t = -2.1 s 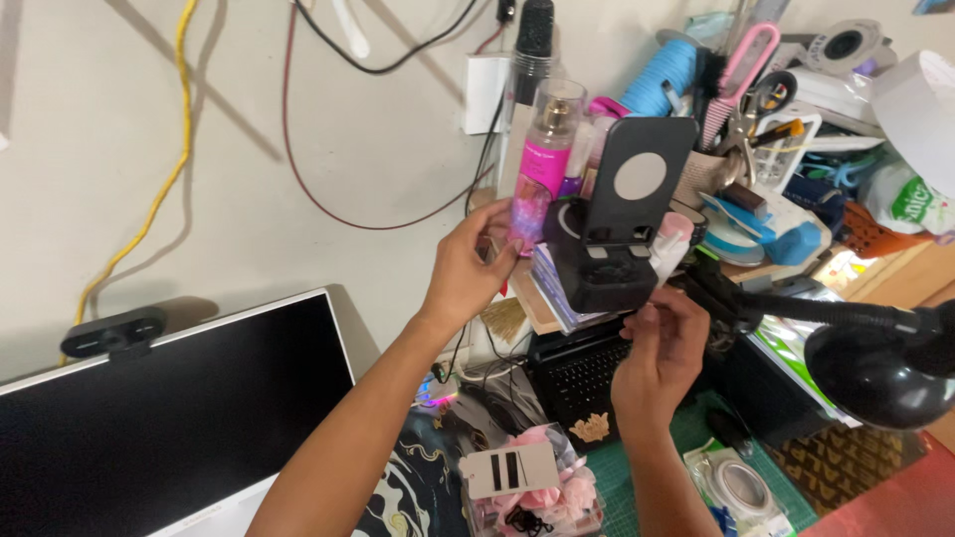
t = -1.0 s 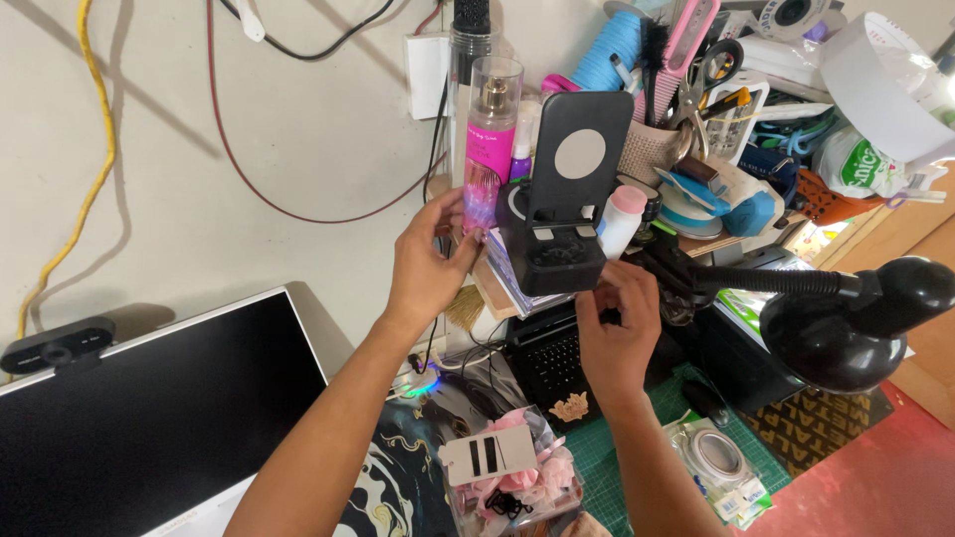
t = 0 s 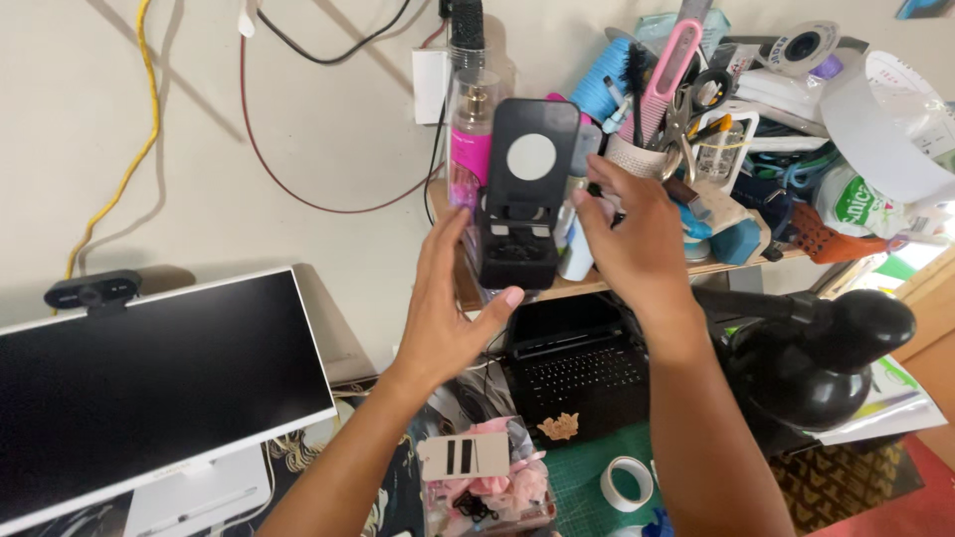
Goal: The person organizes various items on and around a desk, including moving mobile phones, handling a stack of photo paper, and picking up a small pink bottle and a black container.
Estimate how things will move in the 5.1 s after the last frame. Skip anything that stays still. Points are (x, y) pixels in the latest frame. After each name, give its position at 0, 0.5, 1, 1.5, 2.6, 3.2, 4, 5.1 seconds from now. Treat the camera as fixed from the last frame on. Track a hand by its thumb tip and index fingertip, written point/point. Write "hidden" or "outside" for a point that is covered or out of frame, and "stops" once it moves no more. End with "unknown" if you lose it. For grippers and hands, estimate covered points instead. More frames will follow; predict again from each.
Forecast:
black charging stand: (527, 194) (519, 194) (517, 196) (532, 192) (546, 181) (557, 182) (554, 177) (517, 191)
left hand: (519, 292)/(461, 210) (529, 298)/(457, 211) (529, 300)/(458, 214) (528, 316)/(470, 232) (450, 240)/(447, 205) (474, 226)/(478, 200) (513, 277)/(498, 235) (406, 437)/(408, 434)
right hand: (577, 196)/(592, 157) (572, 193)/(570, 175) (569, 183)/(570, 161) (647, 262)/(654, 238) (545, 298)/(580, 245) (545, 297)/(587, 241) (560, 278)/(581, 233) (450, 412)/(440, 407)

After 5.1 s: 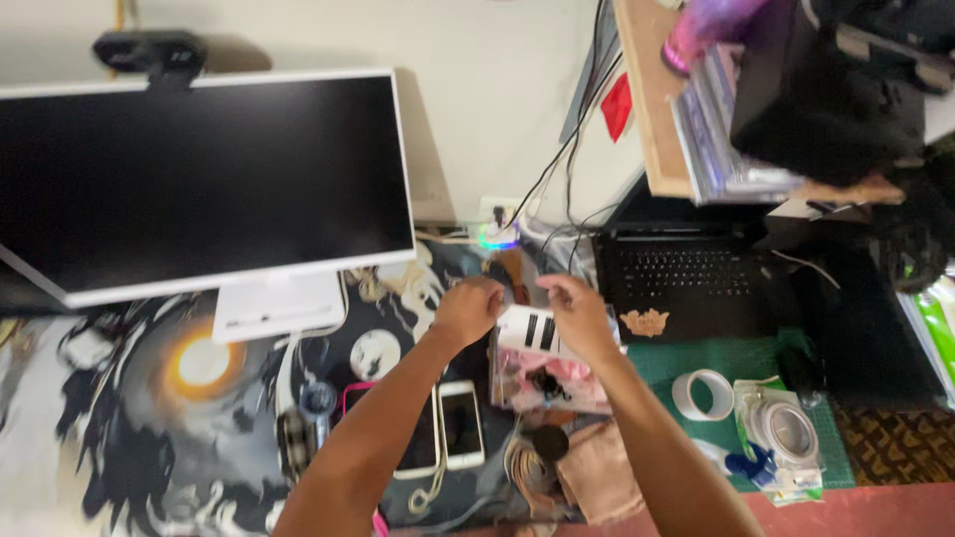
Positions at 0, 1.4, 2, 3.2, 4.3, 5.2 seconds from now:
wooden-handled paintbrush: (513, 273) (601, 223) (677, 208) (643, 72) (662, 143) (628, 150)
left hand: (496, 298)/(498, 295) (568, 230)/(590, 210) (645, 102)/(680, 101) (613, 122)/(642, 129) (647, 66)/(673, 59) (601, 232)/(611, 214)
right hand: (553, 289)/(543, 281) (590, 225)/(576, 222) (668, 197)/(666, 183) (692, 130)/(687, 111) (662, 159)/(678, 127) (643, 246)/(643, 219)

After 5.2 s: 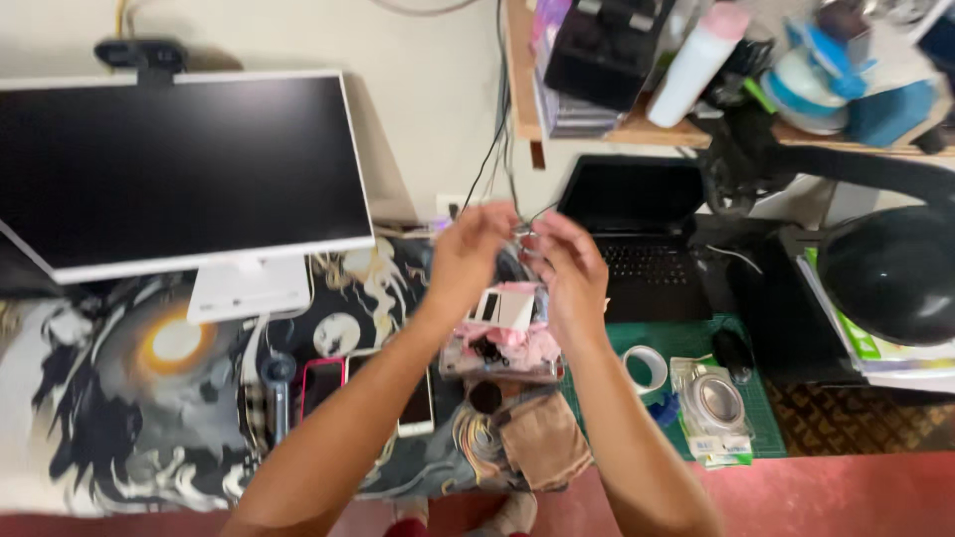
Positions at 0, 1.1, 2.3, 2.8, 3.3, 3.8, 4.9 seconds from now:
stack of photo paper packs: (865, 336) (865, 336) (865, 336) (866, 331) (836, 328) (844, 324) (852, 316)
left hand: (505, 222)/(513, 208) outside (911, 417)/(907, 416) (923, 351)/(886, 325) (897, 324)/(866, 338) (910, 328)/(876, 326) (927, 325)/(883, 311)
right hand: (550, 238)/(550, 216) outside outside outside outside outside outside

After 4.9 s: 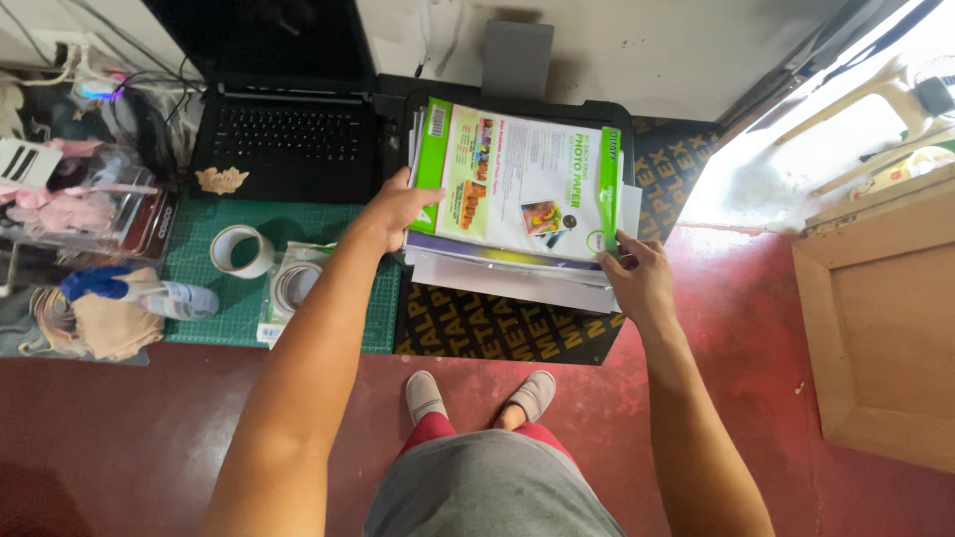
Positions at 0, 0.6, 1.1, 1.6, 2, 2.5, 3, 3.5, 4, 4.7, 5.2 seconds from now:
stack of photo paper packs: (518, 194) (501, 207) (511, 204) (514, 205) (518, 204) (523, 230) (531, 216) (501, 191) stops
left hand: (444, 193)/(437, 178) (415, 207)/(412, 186) (434, 208)/(403, 199) (438, 210)/(407, 202) (440, 212)/(409, 196) (428, 276)/(425, 290) (469, 291)/(478, 306) (472, 244)/(466, 219) (475, 247)/(470, 217) stops
right hand: (602, 256)/(618, 230) (626, 257)/(634, 244) (619, 242)/(625, 234) (610, 223)/(614, 227) (604, 218)/(600, 211) (594, 272)/(598, 255) (603, 249)/(608, 227) (577, 211)/(595, 185) (582, 205)/(595, 205) (593, 194)/(597, 196) (578, 201)/(597, 186)

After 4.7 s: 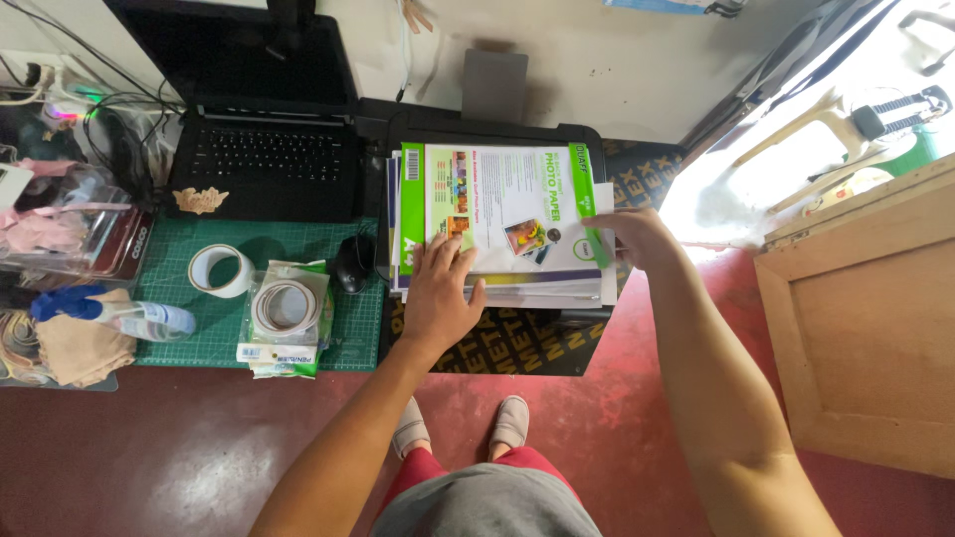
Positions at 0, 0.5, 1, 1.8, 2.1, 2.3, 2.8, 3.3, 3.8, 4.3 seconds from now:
stack of photo paper packs: (503, 218) (498, 216) (499, 215) (499, 210) (501, 217) (502, 219) (487, 259) (496, 277) (426, 361) (246, 477)
left hand: (479, 281)/(471, 248) (482, 281)/(471, 248) (484, 284)/(471, 249) (484, 287)/(471, 248) (480, 282)/(471, 253) (467, 291)/(461, 281) (474, 308)/(479, 299) (472, 338)/(466, 322) (383, 450)/(381, 418) outside
right hand: (587, 218)/(589, 220) (573, 227)/(590, 211) (575, 226)/(597, 205) (580, 210)/(587, 189) (581, 221)/(577, 213) (578, 234)/(579, 220) (554, 319)/(553, 300) (613, 283)/(571, 292) (465, 336)/(449, 326) (235, 460)/(229, 445)

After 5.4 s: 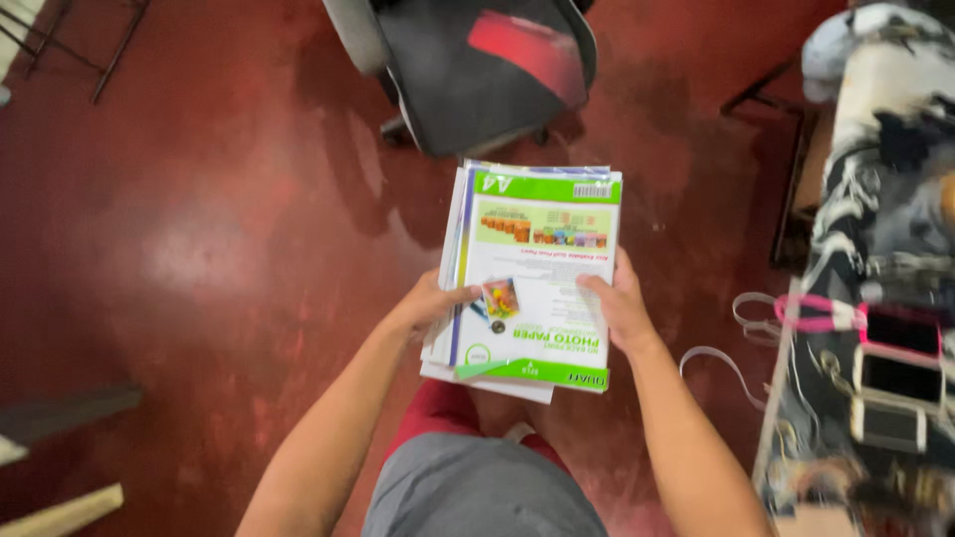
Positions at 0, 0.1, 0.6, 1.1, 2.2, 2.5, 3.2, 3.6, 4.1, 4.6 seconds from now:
stack of photo paper packs: (528, 279) (519, 264) (449, 211) (407, 194) (545, 128) (545, 128) (545, 128) hidden hidden hidden
left hand: (476, 293)/(478, 280) (471, 269)/(473, 256) (399, 214)/(395, 199) (359, 209)/(345, 203) (706, 344)/(685, 342) (671, 520)/(653, 503) outside outside outside outside
right hand: (581, 283)/(588, 246) (568, 251)/(574, 216) (479, 168)/(474, 141) (435, 151)/(427, 121) (744, 404)/(735, 398) outside outside outside outside outside

